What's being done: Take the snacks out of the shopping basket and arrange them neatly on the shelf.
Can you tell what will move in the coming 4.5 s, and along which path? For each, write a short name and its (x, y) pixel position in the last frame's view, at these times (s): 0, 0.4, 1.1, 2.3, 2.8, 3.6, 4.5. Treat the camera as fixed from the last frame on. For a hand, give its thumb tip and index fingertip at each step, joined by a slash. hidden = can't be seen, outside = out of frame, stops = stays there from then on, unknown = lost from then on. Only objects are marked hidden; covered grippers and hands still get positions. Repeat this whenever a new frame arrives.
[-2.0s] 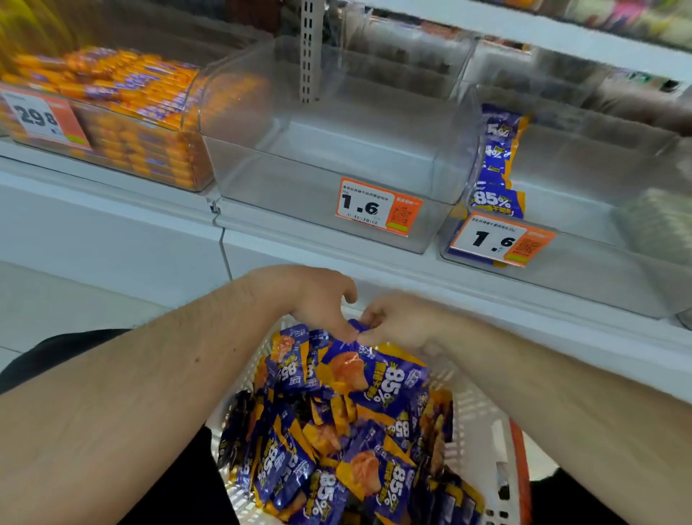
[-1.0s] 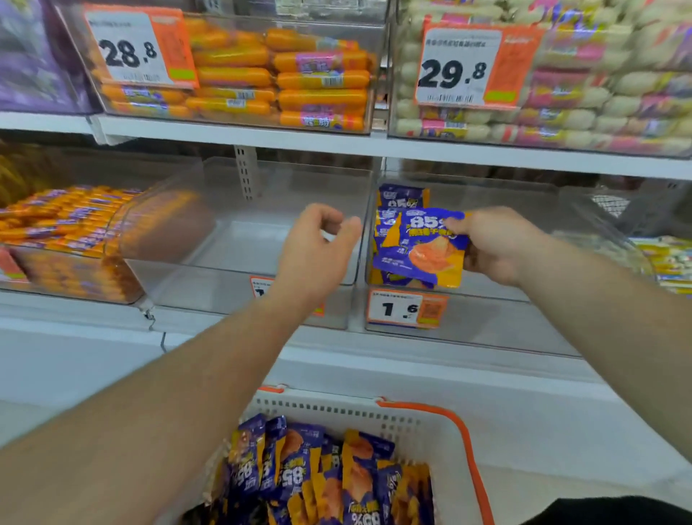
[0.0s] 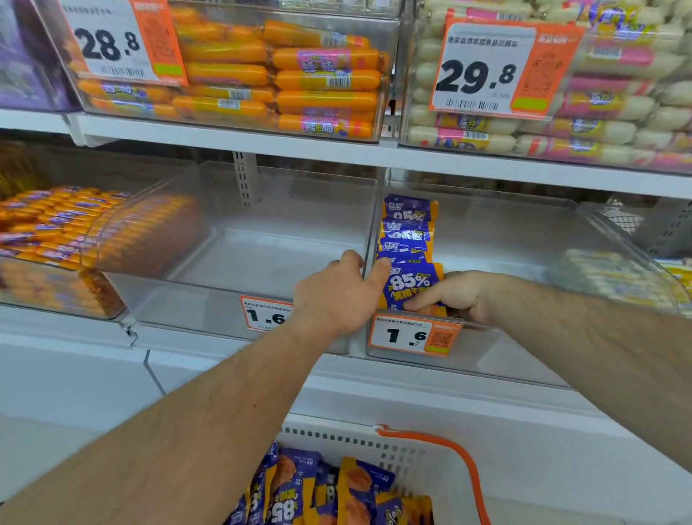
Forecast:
purple and orange snack packet: (411, 292) (409, 275) (411, 241) (407, 255) stops
row of purple snack packets: (408, 229) (408, 218) (410, 191) (412, 209) stops
left hand: (386, 255)/(360, 266) (384, 256)/(360, 267) (385, 258)/(360, 267) (388, 262)/(360, 268) (387, 264)/(359, 268) (390, 266)/(361, 273) (394, 272)/(369, 259)
right hand: (403, 309)/(402, 302) (393, 286)/(396, 277) (393, 255)/(421, 228) (399, 263)/(412, 256) (405, 256)/(406, 250) (407, 253)/(405, 247) (422, 258)/(431, 255)

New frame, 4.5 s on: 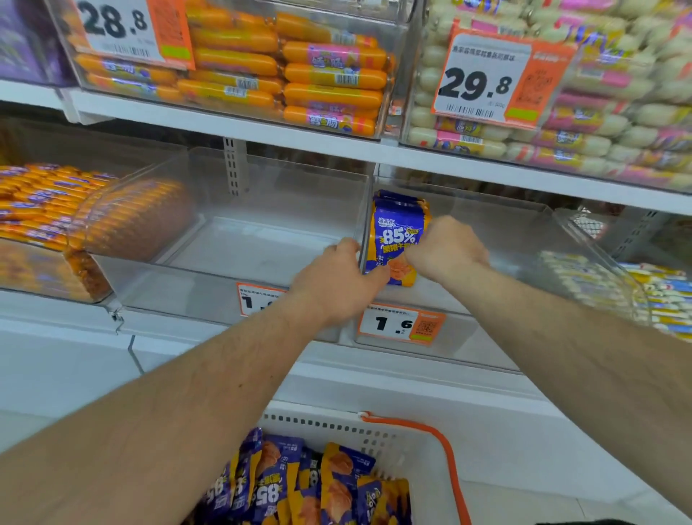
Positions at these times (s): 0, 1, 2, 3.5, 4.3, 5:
purple and orange snack packet: hidden hidden (270, 394) (395, 254) stops
left hand: (388, 264)/(363, 251) (286, 449)/(285, 428) (260, 374)/(259, 359) (381, 316)/(353, 259) (340, 309)/(330, 250) (294, 450)/(307, 404)
right hand: (413, 252)/(421, 249) (310, 491)/(304, 500) (293, 403)/(301, 384) (391, 251)/(408, 252) (355, 311)/(356, 313) (338, 504)/(329, 488)

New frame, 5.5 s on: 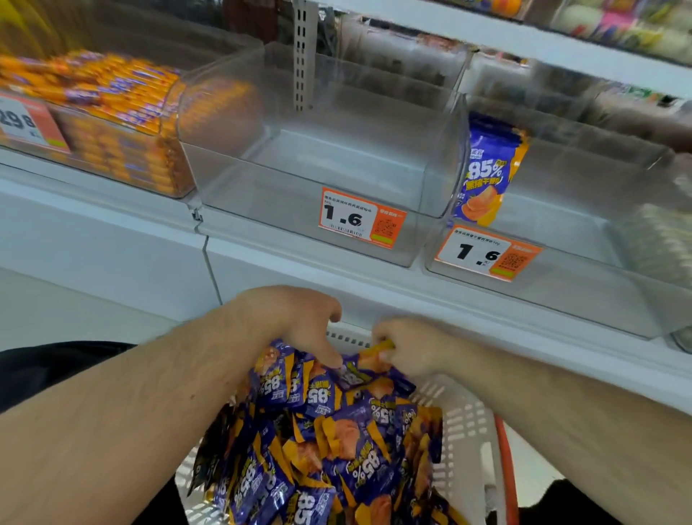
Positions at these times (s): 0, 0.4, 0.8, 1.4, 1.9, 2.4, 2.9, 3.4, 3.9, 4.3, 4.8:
purple and orange snack packet: (365, 365) (367, 285) (397, 273) (552, 164) (477, 186) (476, 188) (488, 179) stops
purple and orange snack packet: hidden hidden hidden hidden hidden hidden hidden hidden hidden (378, 347) (375, 289)
left hand: (345, 360)/(341, 312) (333, 267)/(327, 254) (377, 231)/(382, 213) (459, 231)/(427, 206) (453, 234)/(420, 210) (457, 233)/(423, 205) (454, 248)/(436, 187) (351, 373)/(347, 344) (351, 373)/(338, 354) (335, 351)/(320, 305) (351, 289)/(352, 281)
right hand: (382, 351)/(379, 351) (392, 296)/(379, 281) (417, 281)/(415, 263) (565, 172)/(575, 166) (486, 188)/(496, 188) (477, 194)/(499, 196) (491, 177)/(496, 183) (352, 440)/(349, 392) (350, 427)/(370, 408) (390, 349)/(401, 344) (406, 312)/(417, 295)

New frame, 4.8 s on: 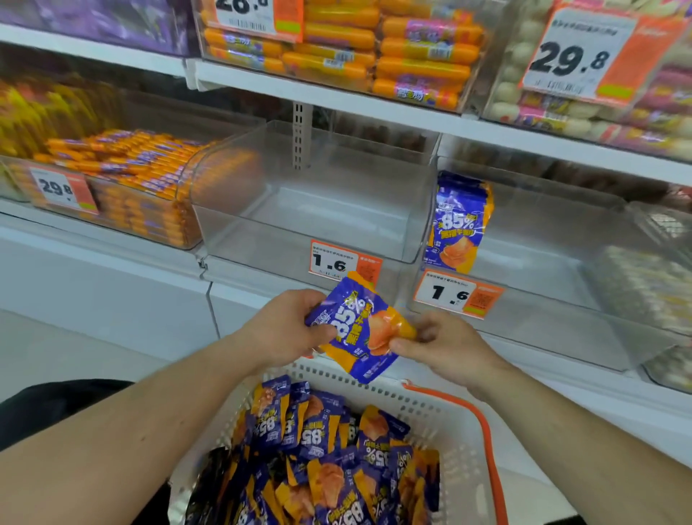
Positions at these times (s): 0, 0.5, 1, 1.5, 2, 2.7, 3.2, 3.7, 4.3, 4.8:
purple and orange snack packet: (359, 327) (398, 306) (499, 220) (454, 239) (453, 238) (457, 229) stops
purple and orange snack packet: hidden hidden hidden hidden hidden hidden hidden (349, 405) (364, 351) (441, 274)
left hand: (336, 327)/(336, 320) (396, 256)/(396, 247) (429, 279)/(397, 267) (426, 279)/(398, 265) (424, 281)/(391, 264) (320, 354)/(324, 327) (333, 371)/(333, 347) (333, 380)/(337, 346) (347, 343)/(349, 337) (422, 260)/(426, 263)
right hand: (387, 348)/(397, 332) (408, 307)/(405, 297) (507, 224)/(523, 223) (461, 240)/(469, 239) (456, 245)/(487, 243) (354, 364)/(353, 371) (315, 440)/(329, 444) (345, 392)/(346, 385) (377, 322)/(382, 314) (451, 259)/(453, 266)

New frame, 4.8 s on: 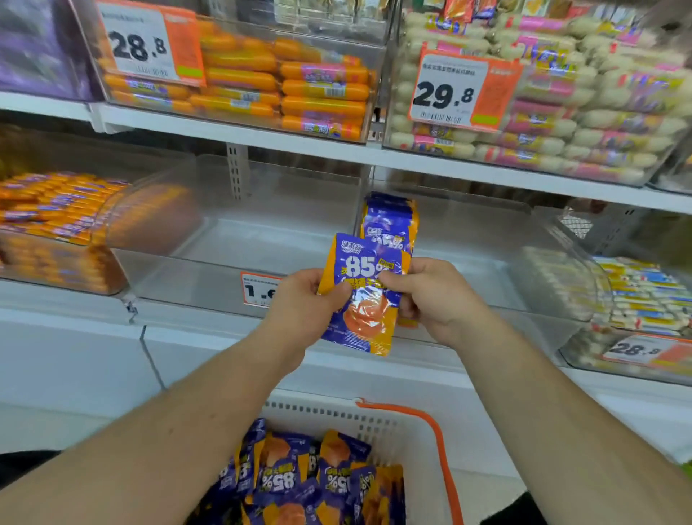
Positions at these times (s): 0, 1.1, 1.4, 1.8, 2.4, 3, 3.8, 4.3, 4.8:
purple and orange snack packet: (363, 293) (383, 258) (381, 283) (381, 283) (381, 283) (381, 283) (381, 283) (381, 283) hidden
purple and orange snack packet: hidden hidden hidden hidden hidden (287, 429) (333, 331) (417, 257) (389, 289)
left hand: (347, 281)/(351, 284) (360, 288)/(327, 282) (362, 289)/(330, 282) (307, 356)/(305, 313) (284, 427)/(268, 418) (268, 394)/(246, 376) (322, 307)/(321, 285) (361, 312)/(331, 285) (355, 313)/(330, 286)
right hand: (376, 277)/(380, 282) (393, 258)/(402, 259) (405, 255)/(417, 257) (325, 302)/(321, 303) (304, 505)/(292, 484) (307, 419)/(310, 411) (341, 333)/(333, 312) (424, 257)/(435, 253) (394, 295)/(402, 294)

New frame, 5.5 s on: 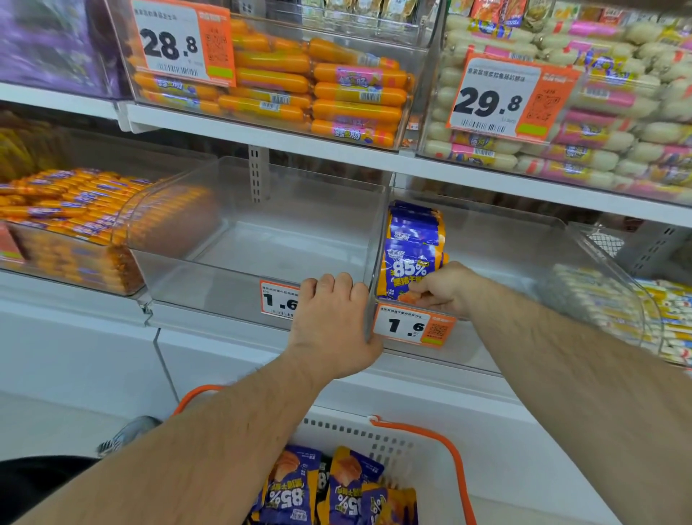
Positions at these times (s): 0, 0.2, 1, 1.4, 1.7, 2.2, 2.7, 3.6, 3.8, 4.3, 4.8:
purple and orange snack packet: (409, 278) (408, 279) (396, 313) (396, 313) (396, 313) (396, 313) (396, 313) (396, 313) hidden hidden hidden
purple and orange snack packet: hidden hidden hidden hidden hidden (297, 471) (299, 392) (471, 220) (431, 268) (406, 298) (400, 303)
left hand: (380, 329)/(355, 298) (379, 330)/(354, 299) (340, 354)/(338, 294) (276, 451)/(261, 445) (285, 441)/(270, 427) (286, 449)/(275, 436) (294, 405)/(310, 375) (382, 295)/(368, 264) (375, 309)/(363, 271) (373, 294)/(360, 286) (379, 298)/(367, 281)
right hand: (405, 290)/(414, 284) (401, 297)/(419, 282) (364, 275)/(363, 280) (302, 479)/(313, 475) outside/(294, 476) (326, 463)/(329, 473) (307, 364)/(307, 387) (492, 216)/(505, 216) (446, 250)/(459, 254) (419, 284)/(427, 280) (422, 258)/(424, 256)

